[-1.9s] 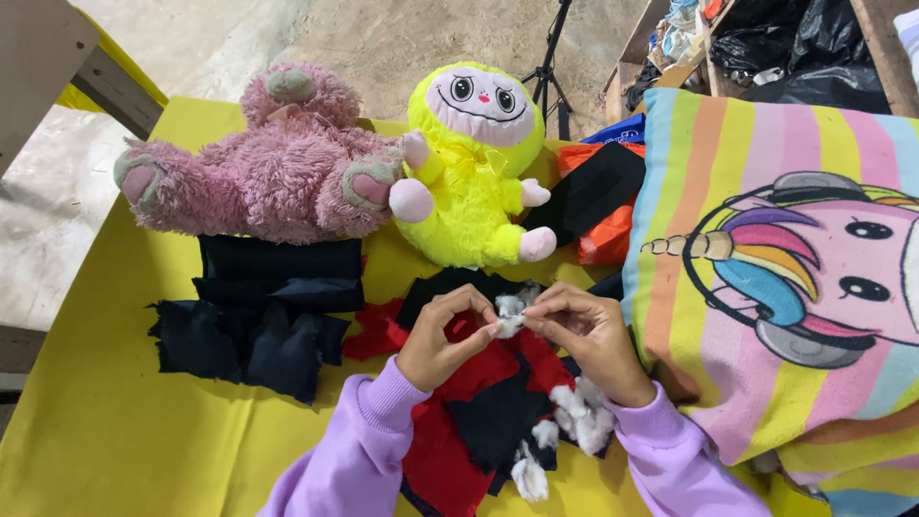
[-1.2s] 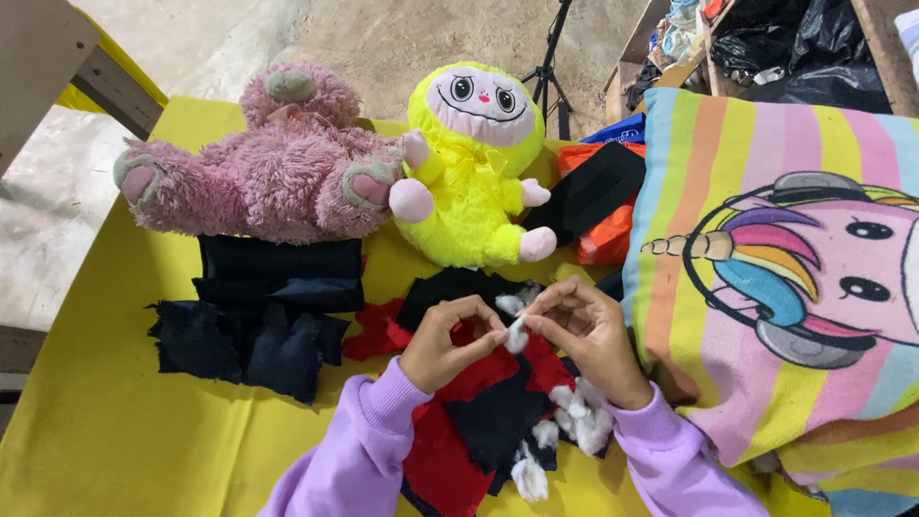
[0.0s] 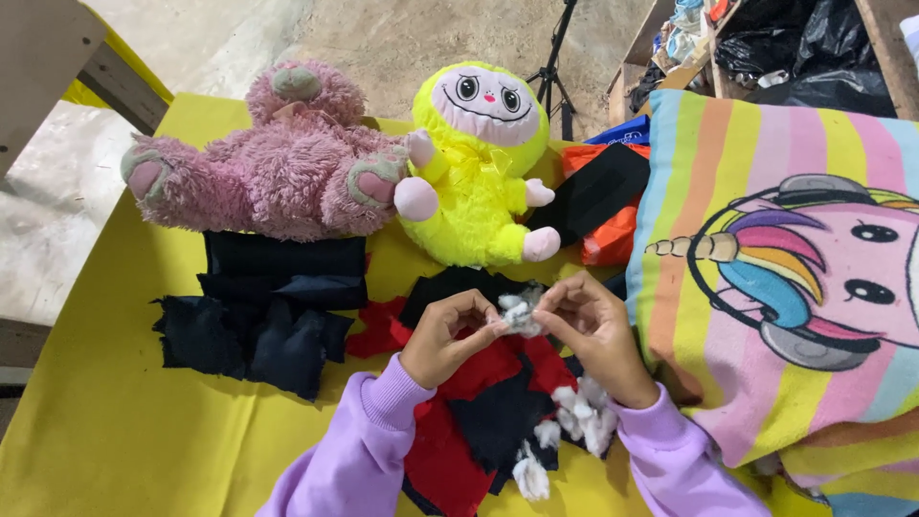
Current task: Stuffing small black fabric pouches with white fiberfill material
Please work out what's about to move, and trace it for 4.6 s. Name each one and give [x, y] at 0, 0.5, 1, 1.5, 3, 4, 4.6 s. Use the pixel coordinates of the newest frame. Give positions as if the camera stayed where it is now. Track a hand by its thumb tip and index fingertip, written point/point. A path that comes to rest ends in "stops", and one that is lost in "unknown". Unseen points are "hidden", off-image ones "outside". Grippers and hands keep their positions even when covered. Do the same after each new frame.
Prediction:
red fabric pouch: [484, 366] [484, 366] [484, 366] [484, 366] [495, 341] stops
white fiberfill tuft: [520, 319] [530, 320] [518, 314] [513, 324] [526, 332] [536, 341] [547, 305]
left hand: [506, 329]/[501, 328] [511, 330]/[508, 333] [506, 322]/[504, 322] [504, 317]/[514, 310] [508, 356]/[517, 279] stops
right hand: [540, 314]/[546, 297] [530, 326]/[545, 301] [534, 323]/[546, 312] [520, 328]/[525, 310] [520, 336]/[525, 340] [532, 344]/[521, 345] [540, 310]/[527, 289]

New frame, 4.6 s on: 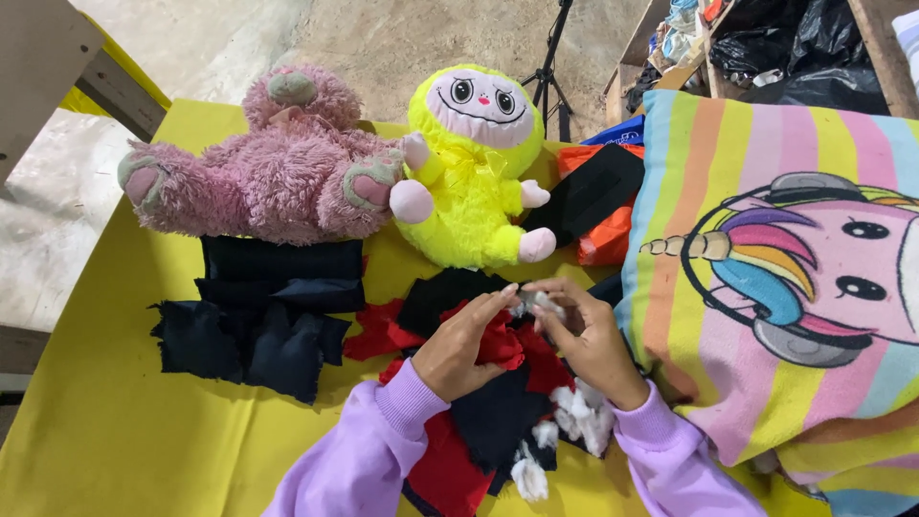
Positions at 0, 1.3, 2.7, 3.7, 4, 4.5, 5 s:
white fiberfill tuft: [543, 306] [555, 326] [527, 334] hidden hidden hidden hidden
left hand: [506, 362]/[513, 287] [504, 340]/[503, 313] [509, 337]/[504, 329] [507, 341]/[501, 332] [512, 347]/[507, 331] [511, 339]/[512, 331] [503, 324]/[494, 331]
right hand: [536, 310]/[523, 290] [547, 329]/[537, 337] [522, 329]/[534, 326] [511, 337]/[522, 320] [517, 328]/[529, 311] [503, 364]/[513, 329] [510, 353]/[510, 281]

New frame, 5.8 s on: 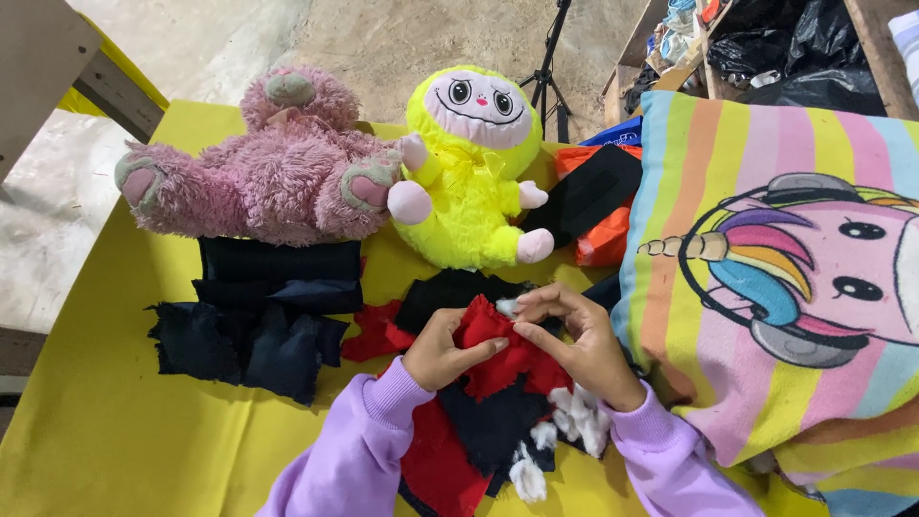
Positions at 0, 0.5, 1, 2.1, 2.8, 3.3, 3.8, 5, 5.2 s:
red fabric pouch: [495, 346] [493, 347] [493, 359] [497, 308] [504, 345] [493, 355] [491, 349] stops
left hand: [510, 343]/[497, 346] [501, 325]/[492, 329] [504, 325]/[498, 331] [457, 292]/[486, 310] [500, 324]/[493, 328] [490, 309]/[476, 337] [485, 303]/[474, 329] [497, 317]/[481, 333] [491, 310]/[484, 335]
right hand: [515, 325]/[514, 298] [509, 339]/[511, 335] [509, 329]/[511, 342] [510, 331]/[507, 338] [511, 310]/[521, 329] [507, 319]/[523, 347] [517, 310]/[521, 344] [508, 319]/[514, 335] [516, 312]/[526, 334]

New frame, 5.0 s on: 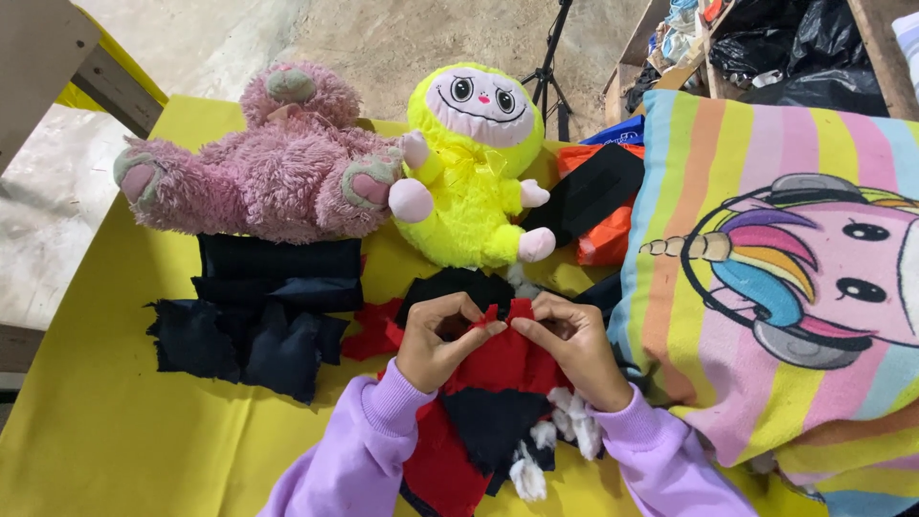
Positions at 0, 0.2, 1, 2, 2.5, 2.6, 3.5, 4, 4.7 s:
red fabric pouch: [495, 352] [499, 346] [501, 344] [505, 333] [507, 322] [506, 324] [502, 324] [503, 315] [501, 316]
left hand: [499, 316]/[482, 332] [492, 309]/[486, 334] [486, 307]/[475, 327] [505, 330]/[486, 335] [522, 348]/[502, 331] [518, 346]/[499, 335] [499, 318]/[488, 335] [489, 304]/[481, 281] [503, 329]/[501, 301]
right hand: [509, 318]/[516, 334] [518, 311]/[528, 333] [499, 328]/[512, 338] [514, 310]/[517, 321] [510, 313]/[509, 312] [510, 312]/[509, 314] [488, 362]/[501, 332] [514, 322]/[527, 285] [510, 334]/[516, 305]

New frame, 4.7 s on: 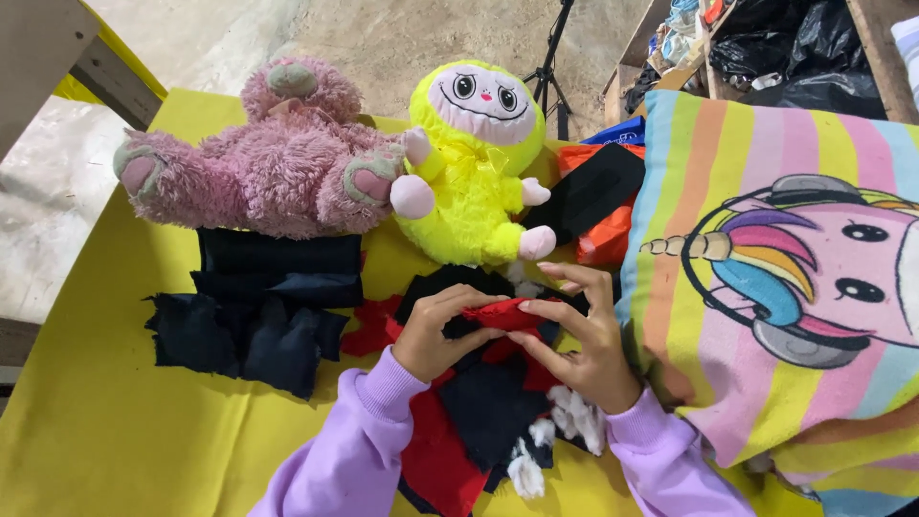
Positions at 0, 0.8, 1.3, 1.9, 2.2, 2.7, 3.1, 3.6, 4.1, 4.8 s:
red fabric pouch: [503, 314] [510, 292] [492, 281] [298, 228] [309, 227] stops
black fabric pouch: [490, 406] [490, 406] [490, 406] [490, 406] [490, 406] [498, 417] [491, 388] [489, 380] [504, 370] [495, 345]
small white fiberfill tuft: [541, 431] [541, 431] [541, 431] [541, 431] [541, 431] [541, 431] [541, 431] [541, 431] [541, 431] [534, 409]
left hand: [504, 328]/[503, 300] [495, 302]/[464, 266] [482, 299]/[465, 286] [276, 243]/[264, 199] [293, 231]/[236, 191] [496, 379]/[478, 363] [477, 342]/[471, 332] [483, 341]/[471, 306] [465, 335]/[482, 330] [478, 353]/[461, 341]
right hand: [512, 332]/[518, 303] [539, 300]/[556, 299] [489, 342]/[491, 328] [502, 325]/[507, 336] [534, 296]/[535, 312] [552, 284]/[547, 296] [550, 285]/[546, 297] [537, 295]/[536, 302] [498, 340]/[497, 313] [522, 436]/[526, 400]

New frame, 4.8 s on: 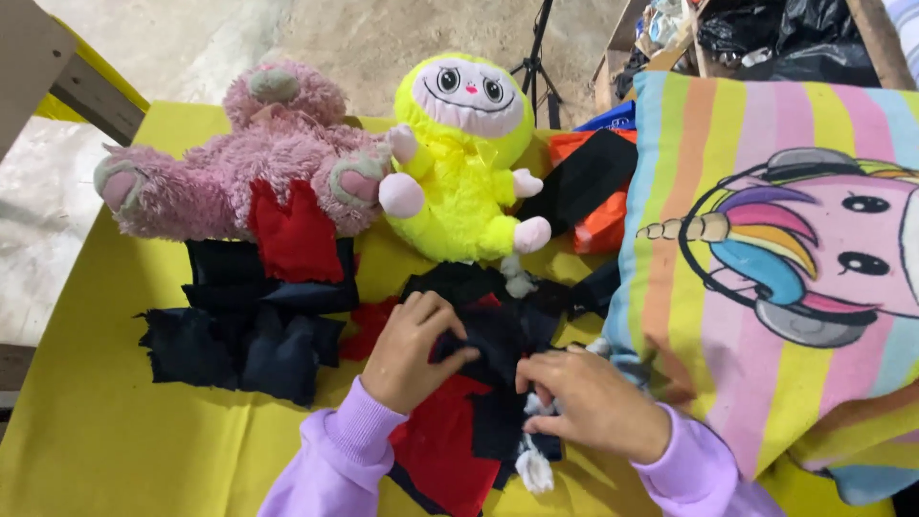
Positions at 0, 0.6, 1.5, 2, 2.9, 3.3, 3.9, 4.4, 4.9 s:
small white fiberfill tuft: [537, 405] [517, 344] [516, 348] [520, 352] [511, 287] [508, 283] [509, 293] stops
left hand: [477, 351]/[459, 340] [508, 349]/[504, 347] [507, 346]/[508, 343] [508, 352]/[501, 333] [506, 289]/[504, 284] [489, 281]/[489, 281] [499, 290]/[500, 287] stops
right hand: [526, 433]/[528, 396] [535, 331]/[545, 331] [524, 346]/[521, 351] [513, 347]/[528, 336] [515, 286]/[521, 280] [528, 278]/[539, 268] [519, 289]/[529, 279] [520, 288]/[527, 281] [510, 292]/[519, 279]

